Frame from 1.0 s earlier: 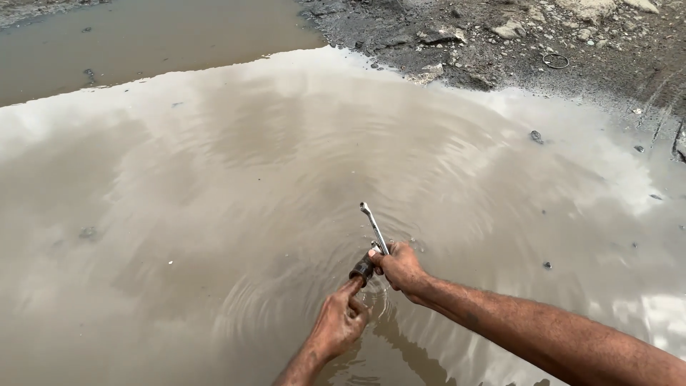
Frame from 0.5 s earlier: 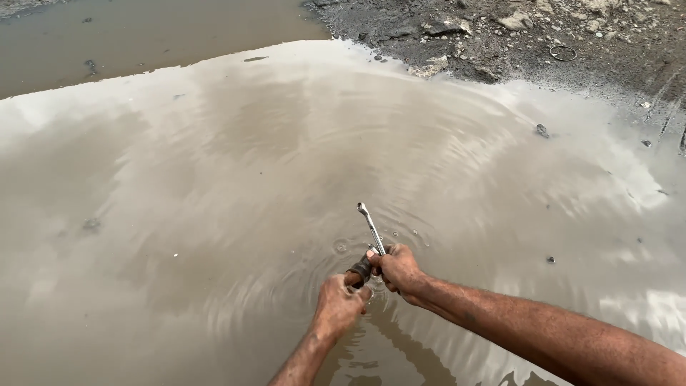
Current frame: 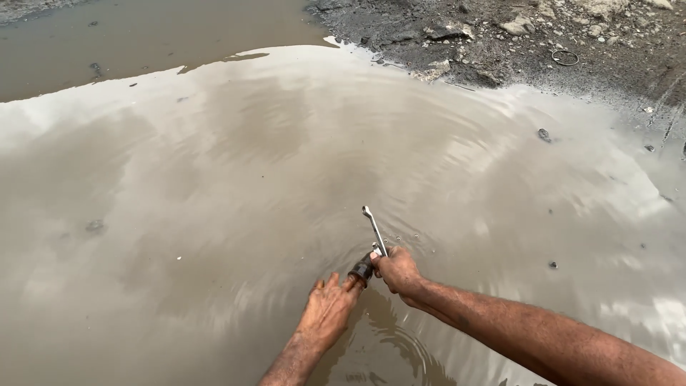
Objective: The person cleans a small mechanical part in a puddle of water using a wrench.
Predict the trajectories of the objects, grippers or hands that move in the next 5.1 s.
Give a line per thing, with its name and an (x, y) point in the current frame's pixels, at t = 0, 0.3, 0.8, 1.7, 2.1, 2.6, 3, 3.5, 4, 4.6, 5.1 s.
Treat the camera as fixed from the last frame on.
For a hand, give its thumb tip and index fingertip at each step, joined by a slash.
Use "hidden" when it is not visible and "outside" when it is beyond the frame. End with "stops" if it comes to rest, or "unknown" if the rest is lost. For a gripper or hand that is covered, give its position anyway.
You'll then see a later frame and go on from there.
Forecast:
dark cylindrical metal part: (362, 270) (363, 270) (365, 275) (364, 279) (366, 280) (373, 286) (376, 281) (379, 286) (380, 290) (382, 299) (405, 273)
silver wrench: (376, 232) (374, 229) (382, 242) (380, 247) (378, 245) (391, 257) (392, 255) (398, 257) (401, 265) (401, 273) (425, 248)
left hand: (352, 305)/(361, 276) (363, 298)/(361, 279) (355, 313)/(361, 282) (353, 315)/(360, 286) (333, 287)/(338, 273) (199, 326)/(200, 325) (342, 271)/(349, 268) (216, 304)/(213, 300) (324, 274)/(325, 268) (341, 270)/(347, 278) (380, 264)/(389, 260)
right hand: (374, 253)/(375, 264) (373, 255)/(373, 266) (375, 263)/(376, 274) (376, 267)/(376, 276) (379, 267)/(378, 273) (389, 277)/(386, 285) (392, 275)/(387, 284) (396, 280)/(393, 286) (399, 288)/(396, 293) (402, 292)/(397, 298) (422, 267)/(419, 276)

